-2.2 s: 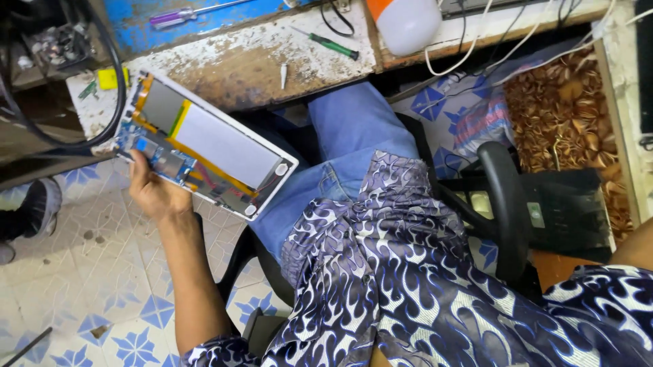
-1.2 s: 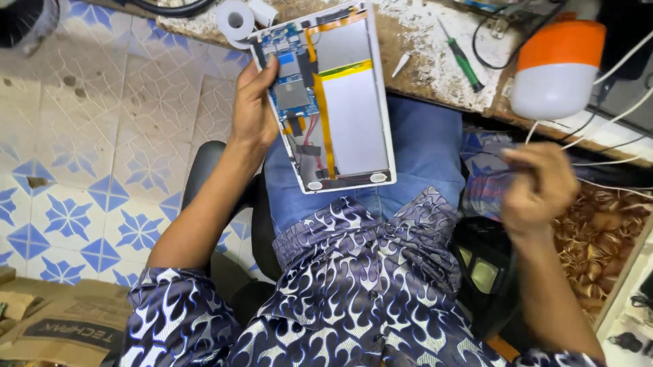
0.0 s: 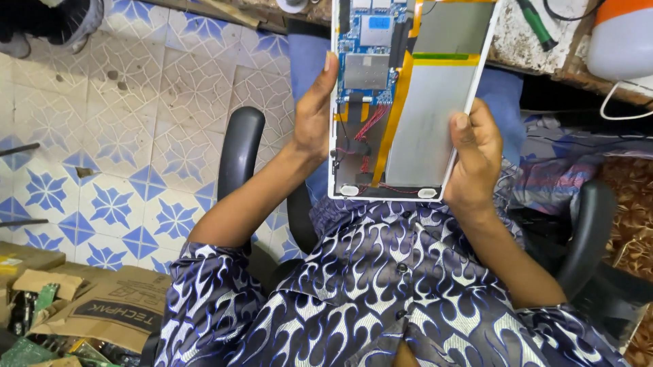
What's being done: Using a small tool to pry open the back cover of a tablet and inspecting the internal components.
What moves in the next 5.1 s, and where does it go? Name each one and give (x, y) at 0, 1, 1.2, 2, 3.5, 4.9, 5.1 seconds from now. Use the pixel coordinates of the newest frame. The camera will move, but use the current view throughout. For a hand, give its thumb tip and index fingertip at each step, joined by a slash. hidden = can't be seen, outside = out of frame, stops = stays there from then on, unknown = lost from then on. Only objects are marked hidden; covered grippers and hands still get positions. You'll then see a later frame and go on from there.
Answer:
white tablet with exposed internals: (405, 82) (419, 108) (416, 106) (380, 143) (390, 165) (357, 178) (361, 173)
left hand: (331, 58)/(377, 49) (383, 72)/(399, 62) (381, 76)/(392, 64) (392, 115)/(412, 104) (392, 145)/(406, 133) (374, 151)/(371, 140) (362, 151)/(361, 141)
right hand: (462, 118)/(450, 101) (463, 125)/(448, 119) (460, 123)/(445, 119) (461, 128)/(455, 119) (456, 155)/(454, 149) unknown

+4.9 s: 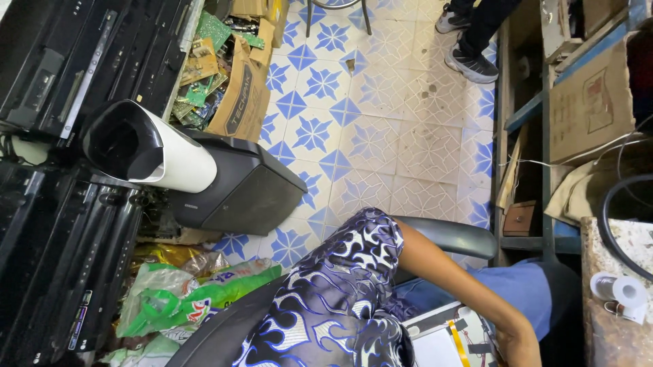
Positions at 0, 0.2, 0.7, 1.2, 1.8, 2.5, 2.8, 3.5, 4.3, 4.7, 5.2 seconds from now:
white tablet with exposed internals: (457, 345) (461, 347) (469, 355) outside outside outside outside outside outside stops
left hand: (496, 362)/(505, 358) (487, 347)/(495, 345) outside outside outside outside outside outside outside stops

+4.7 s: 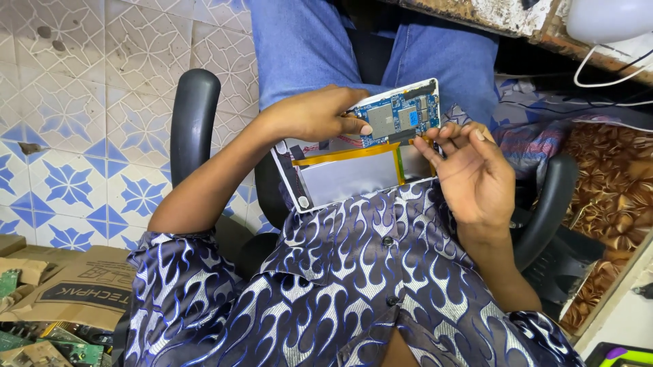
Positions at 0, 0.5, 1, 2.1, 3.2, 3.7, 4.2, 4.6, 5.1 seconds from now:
right hand: (478, 134)/(467, 134) (470, 139)/(461, 135) (428, 142)/(430, 132) (459, 141)/(453, 133) (438, 150)/(442, 141) (448, 149)/(453, 134) (453, 151)/(461, 135) (432, 131)/(433, 125) (416, 134)/(415, 134)

